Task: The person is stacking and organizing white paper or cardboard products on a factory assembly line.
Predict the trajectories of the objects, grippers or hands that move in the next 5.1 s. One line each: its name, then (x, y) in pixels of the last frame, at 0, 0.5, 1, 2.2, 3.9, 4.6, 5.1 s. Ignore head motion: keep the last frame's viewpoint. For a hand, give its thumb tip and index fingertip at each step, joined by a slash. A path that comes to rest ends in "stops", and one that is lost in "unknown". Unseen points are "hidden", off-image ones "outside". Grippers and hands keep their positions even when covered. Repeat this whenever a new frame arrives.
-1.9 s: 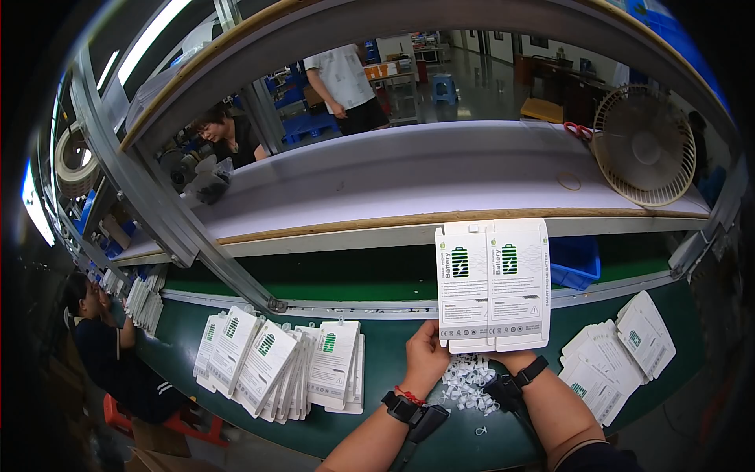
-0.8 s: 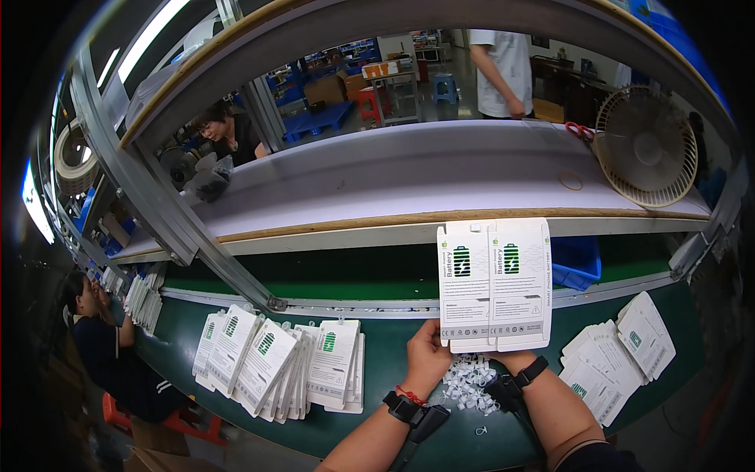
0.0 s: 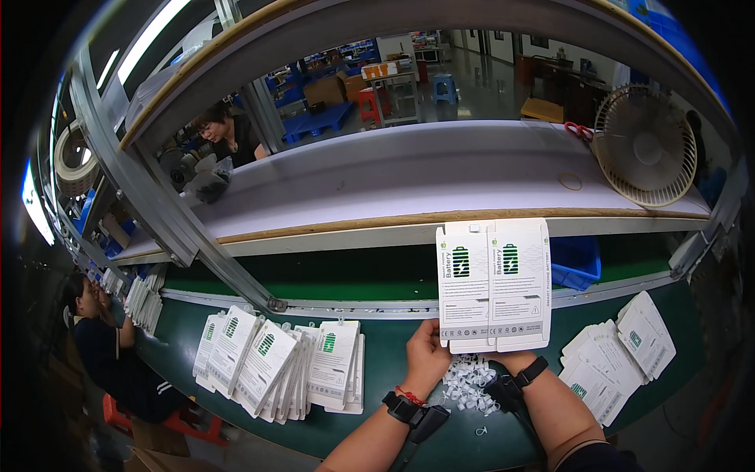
small white plastic hook: (435, 334) hidden hidden (454, 316) hidden hidden hidden
left hand: (448, 336)/(447, 323) (449, 338)/(445, 325) (450, 335)/(446, 323) (459, 321)/(453, 317) (457, 333)/(452, 320) (451, 339)/(445, 322) (463, 354)/(469, 340)

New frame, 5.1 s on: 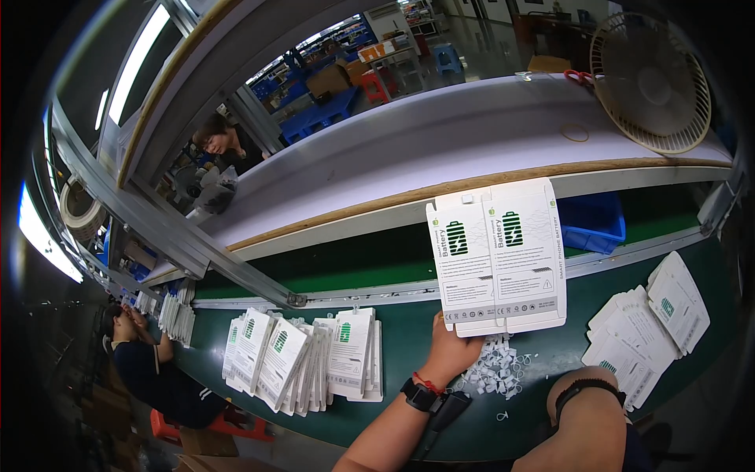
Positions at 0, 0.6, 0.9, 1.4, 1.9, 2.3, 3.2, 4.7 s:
left hand: (484, 332)/(489, 316) (500, 347)/(499, 320) (496, 343)/(497, 318) (481, 325)/(486, 310) (492, 333)/(493, 311) (475, 328)/(478, 312) (480, 331)/(486, 316) (483, 329)/(488, 315)

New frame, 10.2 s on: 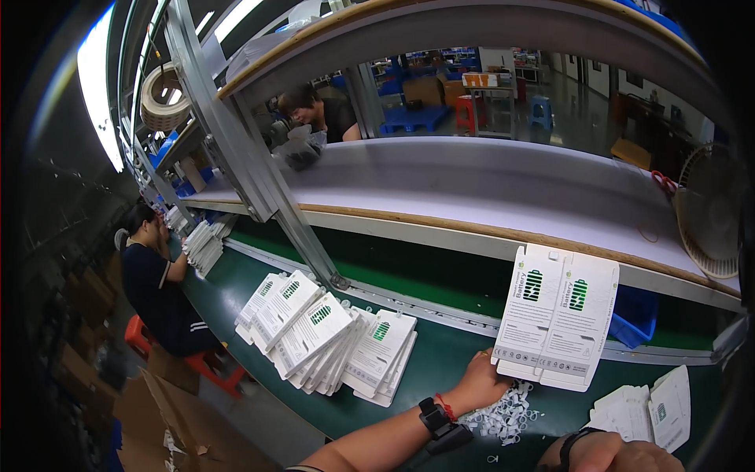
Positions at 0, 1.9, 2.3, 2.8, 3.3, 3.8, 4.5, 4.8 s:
pile of white plastic hooks: (501, 414) (501, 414) (501, 414) (501, 414) (501, 414) (501, 414) (521, 407) (527, 404)
left hand: (510, 378)/(523, 363) (518, 378)/(527, 366) (521, 375)/(528, 363) (518, 378)/(526, 364) (522, 373)/(528, 361) (528, 370)/(533, 366) (538, 374)/(541, 371) (540, 381)/(544, 378)

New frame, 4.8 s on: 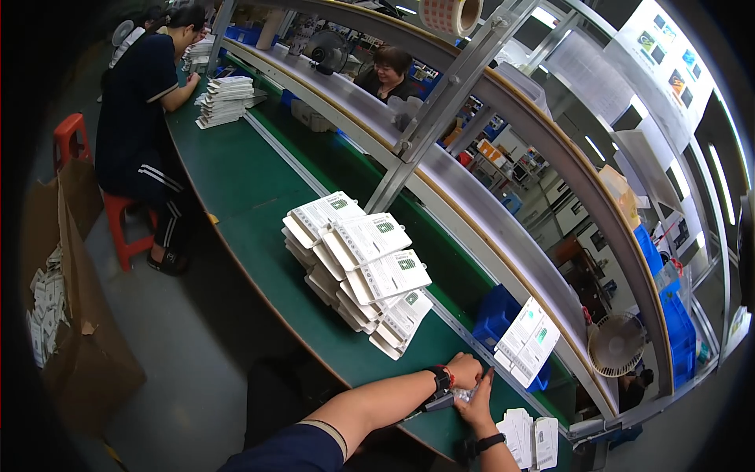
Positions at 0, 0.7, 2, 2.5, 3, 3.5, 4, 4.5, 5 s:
left hand: (473, 383)/(474, 383) (470, 376)/(471, 373) (470, 372)/(471, 368) (471, 370)/(473, 360) stops
right hand: (446, 400)/(493, 369) (446, 394)/(469, 359) (454, 379)/(461, 362) (464, 369)/(469, 359) (465, 369)/(472, 357) stops

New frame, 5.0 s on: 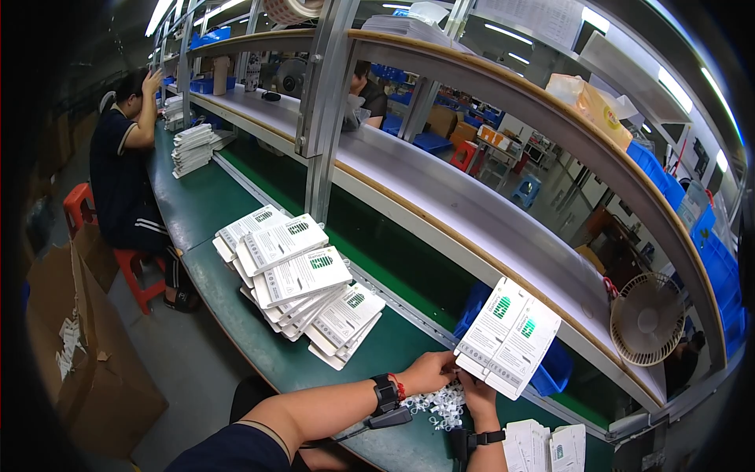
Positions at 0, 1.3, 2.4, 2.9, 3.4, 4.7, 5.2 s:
right hand: (460, 376)/(470, 359) (457, 377)/(462, 365) (456, 378)/(461, 364) (453, 379)/(458, 366) (449, 377)/(455, 363) (440, 389)/(450, 368) (442, 385)/(450, 367)

